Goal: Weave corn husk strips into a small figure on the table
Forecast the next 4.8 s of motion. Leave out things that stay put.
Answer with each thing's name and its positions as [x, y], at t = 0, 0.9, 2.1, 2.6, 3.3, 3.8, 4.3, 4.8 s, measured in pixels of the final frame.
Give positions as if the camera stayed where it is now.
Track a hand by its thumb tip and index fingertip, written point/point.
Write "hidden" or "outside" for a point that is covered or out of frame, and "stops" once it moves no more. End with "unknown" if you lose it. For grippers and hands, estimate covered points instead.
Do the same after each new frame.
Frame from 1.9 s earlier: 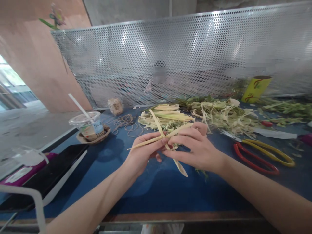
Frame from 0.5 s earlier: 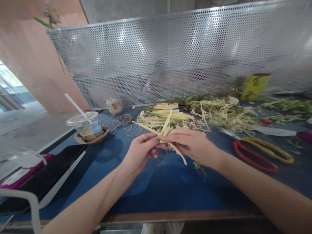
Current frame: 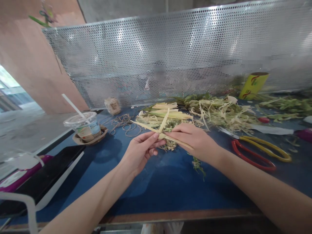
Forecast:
woven corn husk figure: [162, 136] [166, 139] [167, 137] [165, 139] [163, 143] [165, 139] [166, 144] [166, 144]
left hand: [159, 135]/[160, 134] [167, 142]/[166, 141] [166, 143]/[168, 138] [167, 141]/[166, 142] [168, 142]/[166, 145] [168, 141]/[170, 146] [170, 142]/[170, 152] [169, 141]/[167, 150]
right hand: [174, 139]/[165, 136] [179, 141]/[174, 147] [168, 139]/[172, 138] [168, 139]/[170, 140] [168, 145]/[163, 145] [169, 140]/[159, 127] [173, 140]/[160, 138] [174, 143]/[160, 142]

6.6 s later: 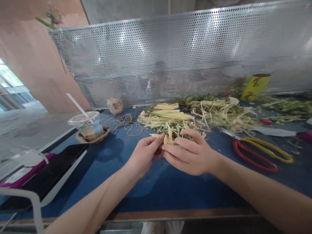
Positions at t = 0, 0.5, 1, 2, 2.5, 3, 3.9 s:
woven corn husk figure: [168, 139] [167, 136] [162, 134] [171, 140] [172, 136] [175, 131] [175, 144]
left hand: [170, 135]/[168, 146] [170, 138]/[168, 135] [165, 133]/[160, 133] [165, 138]/[163, 141] [161, 132]/[158, 131] [174, 147]/[167, 129] [174, 147]/[175, 148]
right hand: [168, 155]/[166, 156] [171, 150]/[175, 153] [172, 158]/[174, 162] [168, 146]/[168, 142] [170, 138]/[168, 137] [172, 133]/[172, 130] [171, 138]/[178, 141]

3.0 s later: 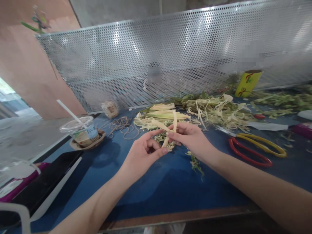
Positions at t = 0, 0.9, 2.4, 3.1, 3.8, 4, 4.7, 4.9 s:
woven corn husk figure: [170, 133] [169, 147] [161, 142] [168, 144] [171, 137] [170, 137] [163, 150] [170, 140]
left hand: [169, 149]/[162, 131] [169, 149]/[170, 150] [164, 147]/[163, 135] [167, 151]/[153, 124] [167, 154]/[163, 168] [168, 156]/[162, 171] [150, 134]/[148, 157] [162, 149]/[159, 160]
right hand: [166, 135]/[166, 132] [165, 140]/[172, 143] [175, 145]/[174, 149] [166, 154]/[164, 147] [166, 138]/[168, 137] [166, 138]/[169, 136] [160, 150]/[165, 150] [163, 147]/[165, 139]

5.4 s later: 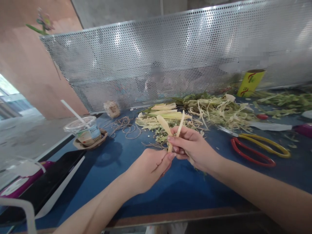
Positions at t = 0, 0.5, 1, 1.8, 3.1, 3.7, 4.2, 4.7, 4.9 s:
woven corn husk figure: [173, 137] [170, 143] [172, 149] [169, 154] [173, 138] [165, 151] [160, 141] [160, 145] [160, 145]
left hand: [172, 153]/[162, 176] [166, 150]/[166, 153] [172, 149]/[174, 148] [176, 155]/[168, 155] [173, 150]/[168, 135] [158, 141]/[167, 132] [155, 132]/[164, 130] [167, 144]/[164, 144] [165, 143]/[164, 144]
right hand: [167, 139]/[171, 137] [170, 139]/[174, 138] [173, 136]/[179, 148] [174, 138]/[186, 156] [167, 138]/[170, 141] [162, 150]/[166, 160] [166, 141]/[164, 135] [169, 143]/[168, 137] [170, 143]/[169, 138]

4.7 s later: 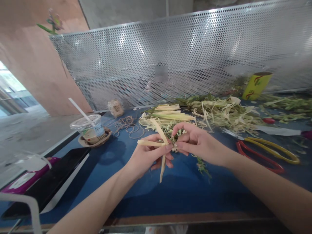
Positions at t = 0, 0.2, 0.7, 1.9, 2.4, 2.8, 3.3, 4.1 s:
woven corn husk figure: [165, 145] [165, 145] [162, 136] [166, 138] [170, 142] [171, 141] [167, 144] [173, 144]
left hand: [173, 145]/[170, 145] [171, 143]/[169, 144] [168, 139]/[166, 135] [170, 140]/[167, 136] [175, 146]/[173, 143] [177, 147]/[176, 151] [176, 147]/[172, 153] [176, 146]/[176, 162]
right hand: [176, 144]/[174, 137] [176, 143]/[175, 139] [175, 148]/[168, 152] [173, 141]/[177, 134] [178, 139]/[173, 142] [175, 141]/[175, 122] [174, 147]/[166, 148] [176, 141]/[168, 133]

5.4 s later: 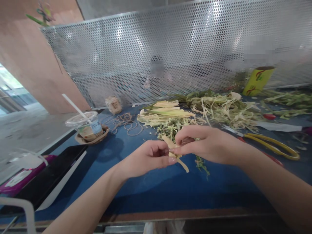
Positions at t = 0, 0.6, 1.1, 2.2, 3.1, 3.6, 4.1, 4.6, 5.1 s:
woven corn husk figure: [174, 151] [174, 147] [170, 137] [175, 137] [173, 139] [175, 139] [169, 138] [167, 145] [160, 140]
left hand: [178, 160]/[177, 161] [176, 154]/[177, 161] [165, 143]/[165, 150] [166, 146]/[163, 155] [174, 151]/[164, 148] [175, 149]/[165, 154] [174, 148]/[172, 132] [175, 147]/[172, 147] [171, 144]/[164, 138]
right hand: [178, 149]/[183, 150] [179, 155]/[166, 130] [167, 145]/[167, 149] [171, 140]/[173, 140] [167, 144]/[172, 141] [170, 137]/[176, 136] [172, 136]/[176, 134] [171, 141]/[183, 140] [168, 154]/[174, 157]

